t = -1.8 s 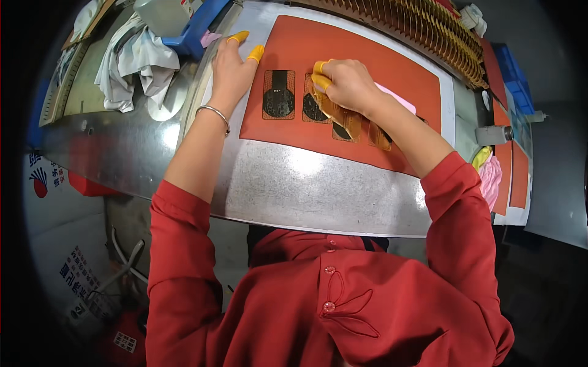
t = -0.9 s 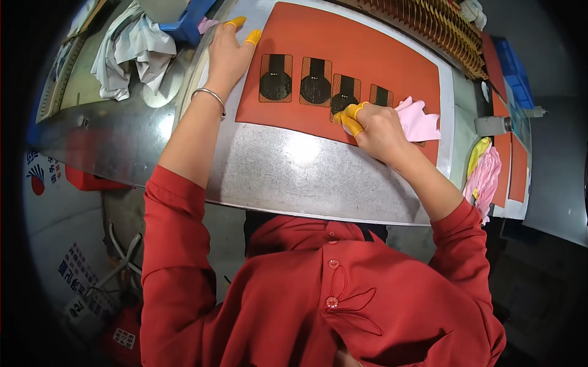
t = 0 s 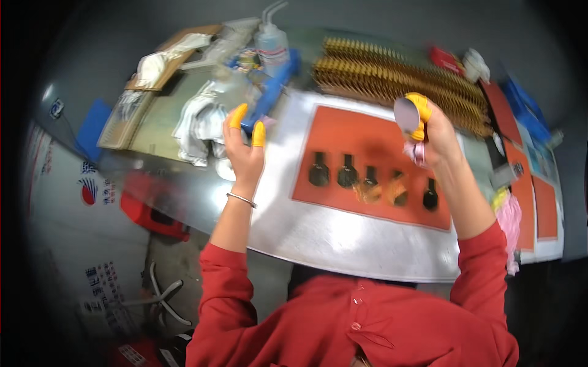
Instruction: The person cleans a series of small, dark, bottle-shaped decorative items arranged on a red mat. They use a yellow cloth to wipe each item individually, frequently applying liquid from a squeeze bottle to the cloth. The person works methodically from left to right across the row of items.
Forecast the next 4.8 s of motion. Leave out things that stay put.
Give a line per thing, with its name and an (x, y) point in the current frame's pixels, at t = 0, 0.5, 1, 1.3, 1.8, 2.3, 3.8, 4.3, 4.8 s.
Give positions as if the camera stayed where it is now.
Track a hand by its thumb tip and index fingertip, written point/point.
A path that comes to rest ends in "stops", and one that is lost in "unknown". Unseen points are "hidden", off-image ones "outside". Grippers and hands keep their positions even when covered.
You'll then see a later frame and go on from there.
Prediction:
pink cloth wrapped around a round pad: (413, 133) (278, 75) (263, 75) (261, 76) (340, 90) (473, 229) (465, 222) (468, 229) (467, 218)
translucent squeeze bottle: (233, 88) (235, 93) (235, 91) (234, 92) (212, 92) stops
left hand: (260, 122)/(244, 107) (248, 97)/(216, 86) (246, 96)/(224, 90) (244, 97)/(223, 91) (233, 110)/(204, 98) (288, 126)/(282, 113) (279, 123)/(273, 113) stops
right hand: (411, 97)/(409, 102) (274, 44)/(268, 45) (258, 41)/(252, 43) (255, 44)/(249, 43) (336, 37)/(334, 47) (438, 202)/(438, 204) (425, 192)/(428, 191) (427, 207)/(428, 206) (430, 192)/(429, 188)

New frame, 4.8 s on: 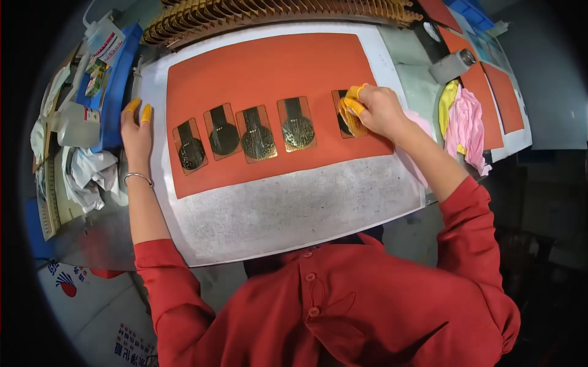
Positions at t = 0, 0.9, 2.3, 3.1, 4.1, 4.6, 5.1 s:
pink cloth wrapped around a round pad: (415, 128) (420, 130) (412, 101) (412, 113) (419, 116) (372, 106) (334, 100)
left hand: (144, 110)/(137, 102) (142, 114)/(136, 105) (144, 113)/(137, 104) (140, 114)/(134, 104) (151, 165)/(143, 151) (167, 181)/(157, 166) (174, 177)/(161, 163)
right hand: (352, 108)/(351, 103) (360, 130)/(359, 126) (348, 95)/(348, 91) (352, 124)/(351, 120) (348, 110)/(352, 107) (300, 128)/(300, 125) (263, 134)/(264, 129)

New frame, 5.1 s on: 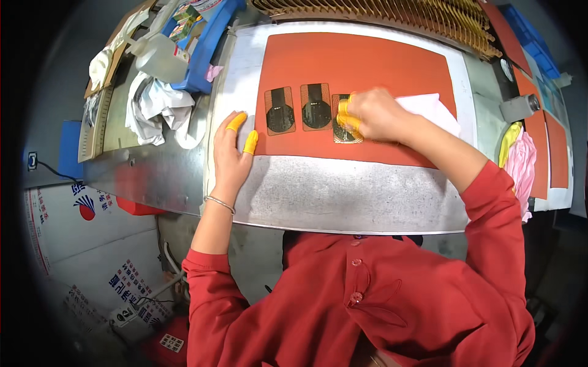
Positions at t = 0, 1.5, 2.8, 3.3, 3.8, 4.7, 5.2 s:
pink cloth wrapped around a round pad: (421, 110) (518, 212) (483, 197) stops
thin plate with dark bottle-shaped design: (316, 106) (316, 106) (316, 106) (316, 106) (318, 112) (321, 121) (315, 112)
thin plate with dark bottle-shaped design: (385, 120) (385, 120) (381, 125) (399, 123) (390, 124) stops
left hand: (252, 134)/(243, 117) (390, 148)/(393, 87) (383, 152)/(385, 92) (393, 147)/(403, 93) (344, 146)/(360, 96) (317, 140)/(326, 94) (280, 140)/(282, 83)
right hand: (351, 121)/(353, 117) (527, 170)/(523, 169) (485, 160)/(483, 160) (484, 158)/(483, 157) (485, 159)/(483, 158) stops

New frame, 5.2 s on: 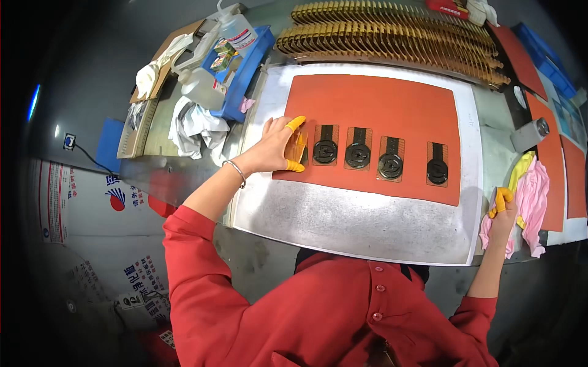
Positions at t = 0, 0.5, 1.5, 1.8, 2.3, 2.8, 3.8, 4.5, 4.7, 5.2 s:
pink cloth wrapped around a round pad: (491, 228) (494, 227) (303, 75) (244, 66) (233, 71) (235, 67) (365, 131) (349, 140) (347, 145) (349, 136)
translucent squeeze bottle: (203, 89) (203, 89) (203, 89) (207, 86) (208, 86) (209, 83) (209, 101) stops
left hand: (299, 168)/(303, 119) (303, 167)/(308, 128) (214, 113)/(186, 107) (224, 89)/(200, 88) (224, 89)/(204, 89) (222, 90)/(201, 89) (289, 177)/(279, 153) (271, 127)/(268, 111) stops
right hand: (499, 193)/(498, 190) (502, 193)/(500, 190) (270, 37)/(266, 41) (228, 38)/(220, 36) (215, 40)/(207, 40) (213, 33)/(206, 39) (299, 132)/(306, 129) (299, 143)/(306, 142) (299, 152)/(307, 150) (301, 142)/(306, 139)

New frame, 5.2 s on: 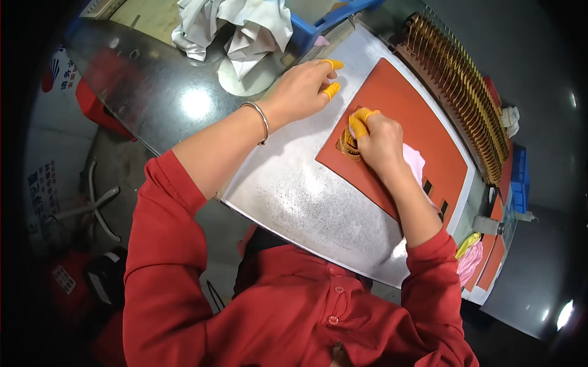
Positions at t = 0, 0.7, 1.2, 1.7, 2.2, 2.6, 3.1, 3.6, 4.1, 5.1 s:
pink cloth wrapped around a round pad: (411, 163) (415, 155) (414, 161) (418, 158) (421, 165) (425, 150) (426, 147) (427, 146) (405, 147) (413, 159)
right hand: (350, 128)/(357, 128) (357, 136)/(355, 130) (350, 148)/(355, 147) (360, 144)/(361, 141) (362, 158)/(366, 156) (367, 122)/(370, 118) (367, 119)/(370, 116) (368, 129)/(369, 124) (342, 137)/(342, 134) (406, 181)/(408, 177)

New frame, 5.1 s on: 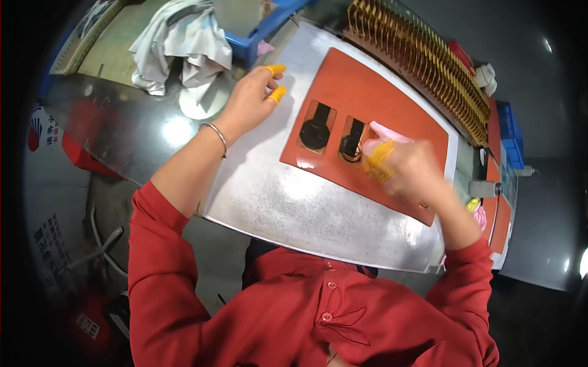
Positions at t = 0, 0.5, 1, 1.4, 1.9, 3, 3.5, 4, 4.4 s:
pink cloth wrapped around a round pad: (384, 139) (415, 167) (415, 172) (412, 172) (409, 166) (420, 162) (416, 163) (411, 164) (416, 155)
right hand: (381, 163)/(382, 158) (352, 131)/(360, 132) (349, 139)/(351, 136) (348, 145)/(351, 141) (347, 153)/(348, 151) (355, 149)/(358, 148) (353, 156)/(355, 154) (349, 155)/(352, 154) (357, 134)/(359, 129)

